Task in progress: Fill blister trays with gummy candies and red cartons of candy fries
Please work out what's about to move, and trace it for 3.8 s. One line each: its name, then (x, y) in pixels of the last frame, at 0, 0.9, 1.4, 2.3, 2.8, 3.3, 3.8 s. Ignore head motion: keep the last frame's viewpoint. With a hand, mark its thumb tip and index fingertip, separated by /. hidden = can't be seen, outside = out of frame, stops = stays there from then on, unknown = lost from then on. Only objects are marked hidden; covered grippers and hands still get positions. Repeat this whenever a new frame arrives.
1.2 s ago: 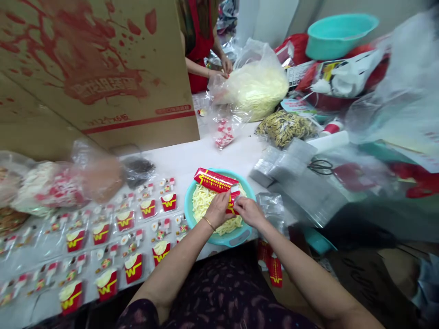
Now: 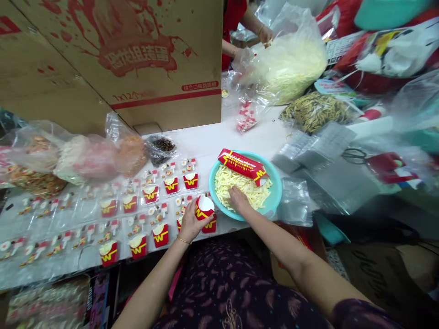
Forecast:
red fry carton with yellow W: (204, 207) (228, 196) (231, 196) (218, 199) (230, 197) stops
left hand: (211, 216)/(199, 198) (230, 205)/(224, 187) (232, 204)/(227, 186) (219, 206)/(214, 189) (228, 204)/(225, 188) (230, 204)/(222, 188) (233, 203)/(226, 187)
right hand: (229, 200)/(228, 193) (235, 197)/(227, 184) (232, 197)/(226, 193) (243, 195)/(247, 198) (229, 195)/(225, 196) (237, 190)/(232, 186) (232, 192)/(229, 195)

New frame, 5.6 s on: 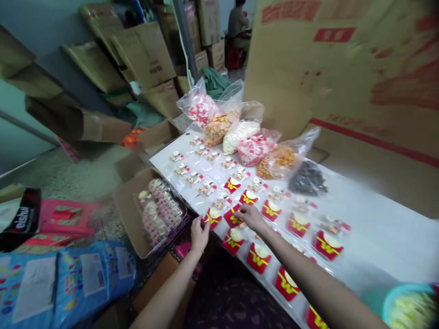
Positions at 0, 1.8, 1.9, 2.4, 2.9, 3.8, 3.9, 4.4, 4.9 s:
right hand: (234, 214)/(240, 218) outside outside outside outside outside outside outside outside

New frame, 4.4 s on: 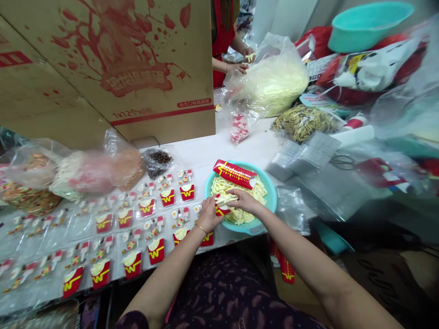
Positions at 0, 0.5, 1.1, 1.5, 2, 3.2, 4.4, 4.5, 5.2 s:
left hand: (222, 215)/(217, 195) (227, 212)/(221, 193) (229, 213)/(223, 194) (228, 213)/(223, 194) (217, 213)/(212, 196) (227, 212)/(222, 196) (221, 202)/(220, 198) (222, 202)/(222, 198) (222, 213)/(217, 201)
right hand: (229, 204)/(226, 195) (231, 202)/(226, 195) (232, 202)/(225, 198) (229, 203)/(223, 201) (236, 214)/(233, 208) (227, 205)/(226, 208) (239, 199)/(236, 194) (235, 197)/(230, 194) (224, 198)/(222, 198)

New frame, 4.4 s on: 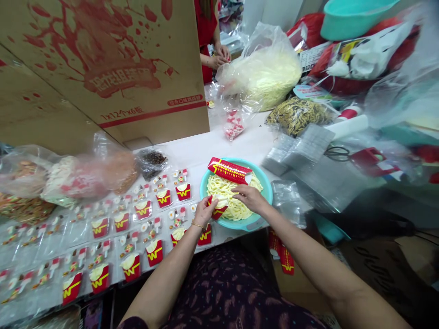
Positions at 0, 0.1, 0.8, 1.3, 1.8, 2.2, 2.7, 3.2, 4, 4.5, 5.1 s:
red fry carton with yellow W: (219, 208) (220, 209) (216, 209) (201, 220) (156, 233) (73, 259) (64, 233) (75, 233) stops
left hand: (217, 200)/(216, 196) (217, 200)/(218, 196) (217, 211)/(212, 199) (207, 217)/(201, 208) (154, 232)/(153, 222) (80, 259)/(79, 248) (66, 254)/(65, 247) (82, 247)/(79, 241) (75, 292)/(70, 288) (75, 289)/(65, 285) (78, 283)/(68, 284)
right hand: (235, 196)/(231, 192) (230, 195)/(225, 192) (219, 196)/(217, 196) (201, 217)/(203, 217) (189, 205)/(192, 205) (63, 263)/(70, 263) (60, 230)/(66, 230) (76, 229)/(77, 230) (80, 283)/(86, 282) (98, 267)/(104, 267) (193, 210)/(195, 206)

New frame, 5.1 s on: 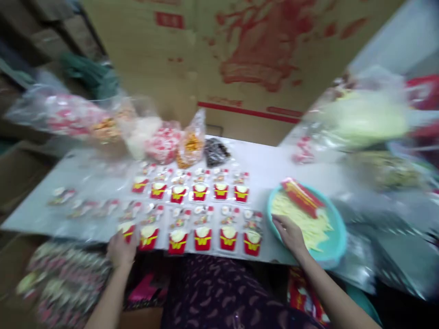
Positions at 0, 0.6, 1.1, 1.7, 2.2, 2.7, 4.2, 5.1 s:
stack of flat red fry cartons: (302, 197) (299, 197) (316, 205) (317, 195) (317, 198) stops
red fry carton with yellow W: hidden hidden hidden (326, 229) (283, 223) (282, 230) (308, 226) (301, 223)
left hand: (137, 231)/(127, 227) (299, 219)/(302, 204) (323, 218)/(323, 209) (332, 242)/(329, 212) (289, 231)/(278, 209) (288, 239)/(275, 214) (307, 234)/(307, 211) (304, 232)/(299, 212)
right hand: (276, 221)/(271, 217) (320, 210)/(313, 212) unknown

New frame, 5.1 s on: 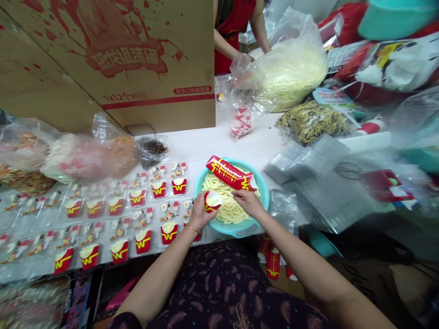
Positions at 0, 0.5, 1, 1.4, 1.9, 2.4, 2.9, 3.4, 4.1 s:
red fry carton with yellow W: (213, 202) (206, 207) (217, 203) (216, 203) (216, 210) (210, 205) (212, 207) (211, 205) (159, 225)
left hand: (217, 210)/(210, 192) (209, 213)/(204, 196) (220, 212)/(215, 193) (222, 210)/(214, 192) (219, 207)/(215, 198) (213, 203)/(208, 194) (218, 208)/(213, 196) (217, 206)/(211, 193) (163, 226)/(161, 215)
right hand: (232, 201)/(228, 197) (233, 202)/(232, 201) (222, 203)/(221, 195) (218, 203)/(214, 204) (221, 206)/(214, 209) (230, 216)/(228, 215) (214, 201)/(214, 202) (214, 201)/(208, 202) (153, 226)/(162, 228)

